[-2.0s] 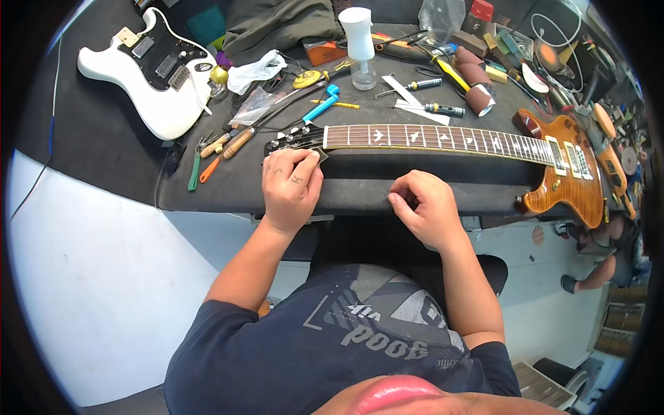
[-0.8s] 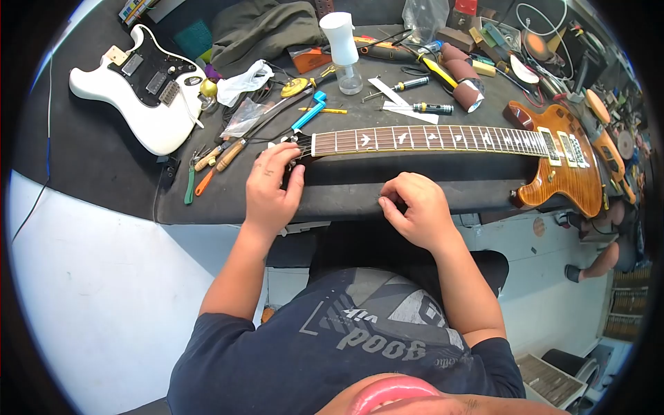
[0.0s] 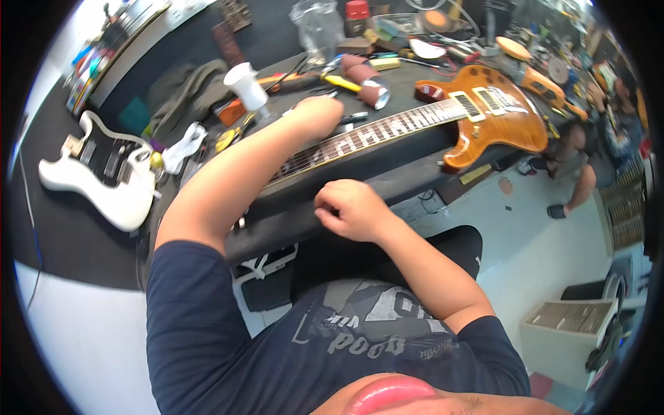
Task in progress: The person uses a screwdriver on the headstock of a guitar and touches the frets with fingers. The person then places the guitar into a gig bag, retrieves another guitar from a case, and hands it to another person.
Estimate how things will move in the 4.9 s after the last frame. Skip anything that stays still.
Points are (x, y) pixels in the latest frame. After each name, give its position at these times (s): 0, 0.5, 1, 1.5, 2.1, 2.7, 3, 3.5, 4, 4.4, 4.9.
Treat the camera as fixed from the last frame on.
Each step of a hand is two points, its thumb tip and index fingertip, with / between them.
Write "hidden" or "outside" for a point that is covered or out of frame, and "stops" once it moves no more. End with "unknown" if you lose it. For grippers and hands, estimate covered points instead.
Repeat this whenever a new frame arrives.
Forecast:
black and silver precision screwdriver: (350, 118) (187, 140) (170, 195) (176, 196) (173, 194) (193, 217) (223, 249) (231, 250) (170, 208) (176, 203) (178, 201)
left hand: (325, 123)/(326, 119) (206, 147)/(204, 136) (190, 196)/(183, 183) (196, 198)/(187, 184) (191, 195)/(183, 181) (214, 213)/(199, 200) (239, 226)/(219, 231) (246, 226)/(225, 230) (185, 203)/(180, 196) (191, 199)/(187, 193) (195, 197)/(190, 191)
right hand: (322, 211)/(325, 205) (320, 215)/(322, 209) (300, 212)/(304, 207) stops

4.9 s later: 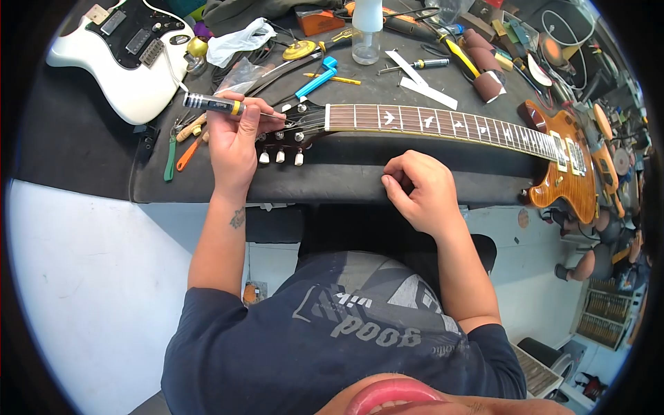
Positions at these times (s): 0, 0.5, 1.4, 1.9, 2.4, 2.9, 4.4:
black and silver precision screwdriver: (224, 106) (223, 107) (214, 108) (211, 78) (282, 81) (282, 86) (282, 86)
left hand: (251, 107)/(245, 96) (248, 104)/(242, 94) (237, 105)/(234, 95) (226, 85)/(224, 68) (257, 91)/(261, 80) (272, 78)/(268, 66) (266, 79)/(265, 71)
right hand: (389, 180)/(395, 176) (383, 181)/(390, 175) (317, 141)/(319, 120) (323, 143)/(322, 116) (332, 150)/(329, 118) (454, 85)/(459, 83) (442, 98)/(458, 92)

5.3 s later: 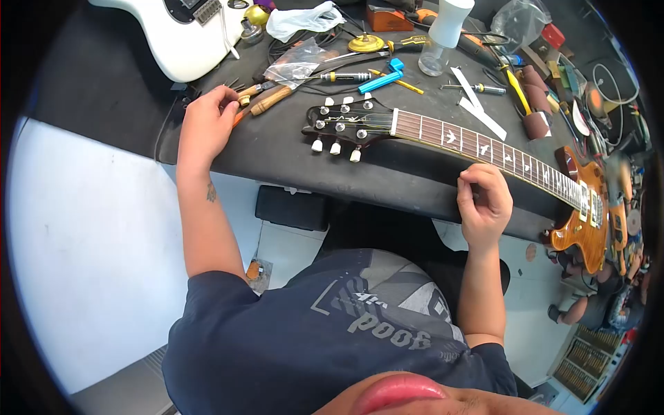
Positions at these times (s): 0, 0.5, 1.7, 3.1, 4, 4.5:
yellow and black screwdriver: hidden hidden (621, 292) (613, 308) (558, 214) (531, 176)
tiny screw: hidden hidden hidden hidden (461, 193) (435, 168)
left hand: (233, 103)/(232, 98) (250, 97)/(250, 89) (480, 218)/(482, 210) (515, 233)/(518, 222) (447, 194)/(450, 179) (423, 169)/(427, 161)
right hand: (461, 180)/(465, 176) (461, 187)/(466, 181) (492, 229)/(506, 230) (614, 318)/(620, 306) (562, 224)/(575, 204) (544, 200)/(550, 176)

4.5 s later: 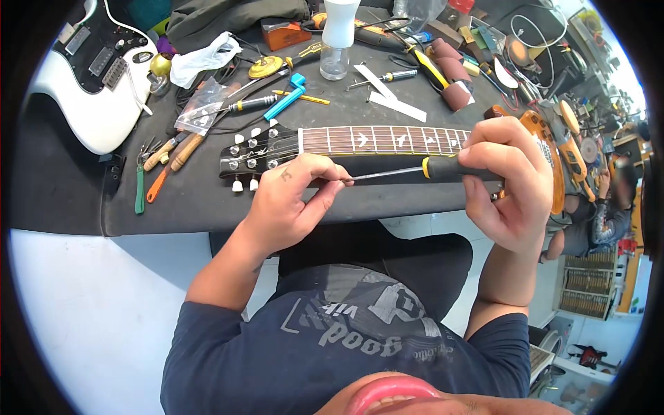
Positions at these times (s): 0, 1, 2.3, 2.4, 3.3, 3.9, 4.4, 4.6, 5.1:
yellow and black screwdriver: (438, 168) (225, 80) (242, 115) (243, 114) (232, 115) (224, 116) (228, 112) (224, 112) (230, 116)
tiny screw: (348, 179) (257, 135) (273, 147) (274, 148) (272, 153) (269, 159) stops
left hand: (336, 183)/(336, 176) (255, 138)/(247, 123) (262, 142)/(268, 136) (264, 142)/(267, 134) (261, 132)/(265, 113) (254, 130)/(257, 110) (251, 133)/(253, 114) (254, 133)/(257, 113) (257, 134)/(260, 114)
right hand: (469, 180)/(467, 156) (243, 67)/(229, 47) (233, 81)/(204, 61) (231, 81)/(203, 62) (184, 102)/(202, 76) (194, 97)/(210, 72) (191, 111)/(219, 68) (199, 106)/(199, 88) (196, 100)/(196, 85)

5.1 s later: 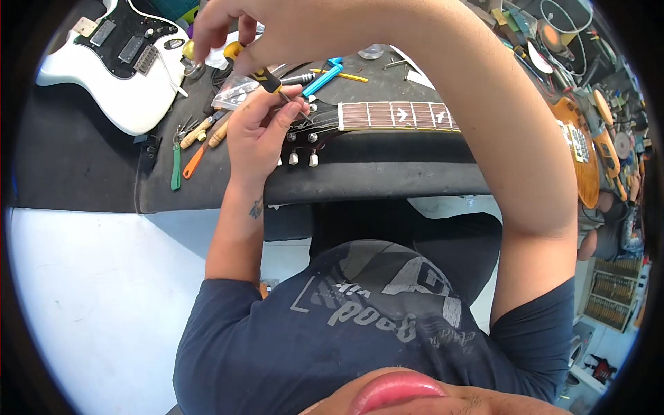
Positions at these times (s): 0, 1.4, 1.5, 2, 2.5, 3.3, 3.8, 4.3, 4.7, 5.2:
yellow and black screwdriver: (270, 83) (270, 83) (282, 87) (291, 96) (290, 88) (198, 76) (240, 103) (251, 95) (277, 101) (277, 101)
left hand: (296, 106)/(299, 88) (302, 109)/(305, 94) (308, 109)/(312, 95) (313, 111)/(317, 97) (315, 109)/(320, 97) (225, 97)/(224, 74) (221, 132)/(223, 116) (233, 129)/(233, 117) (259, 128)/(262, 122) (263, 131)/(264, 126)
right hand: (237, 64)/(235, 53) (353, 82)/(359, 65) (367, 96)/(373, 76) (364, 105)/(373, 85) (363, 106)/(375, 91) (362, 119)/(371, 103) (380, 152)/(391, 114) (383, 151)/(381, 111) stops

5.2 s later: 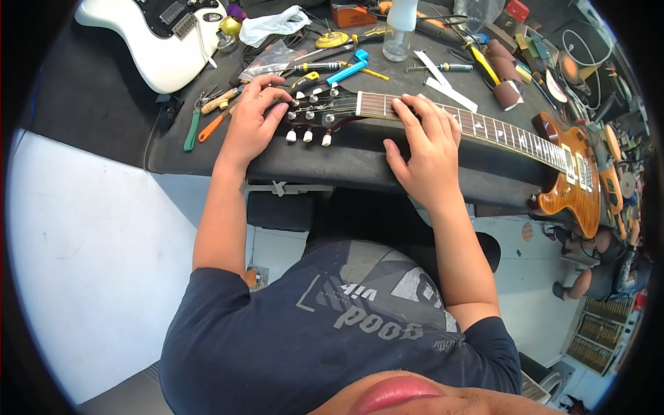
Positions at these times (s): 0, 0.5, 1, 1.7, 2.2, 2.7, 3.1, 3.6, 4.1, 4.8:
left hand: (284, 106)/(286, 102) (284, 107)/(284, 100) (282, 103)/(279, 96) (392, 147)/(417, 99) (414, 156)/(441, 107) (413, 154)/(441, 113) (414, 156)/(436, 115) (417, 159)/(445, 121) (420, 160)/(453, 131) (417, 162)/(442, 130)
right hand: (395, 142)/(399, 104) (395, 143)/(400, 103) (397, 145)/(402, 104) (439, 147)/(471, 106) (486, 163)/(540, 136) (475, 161)/(524, 138) (476, 157)/(497, 127) (490, 166)/(508, 147) (492, 168)/(515, 151) (486, 164)/(508, 146)

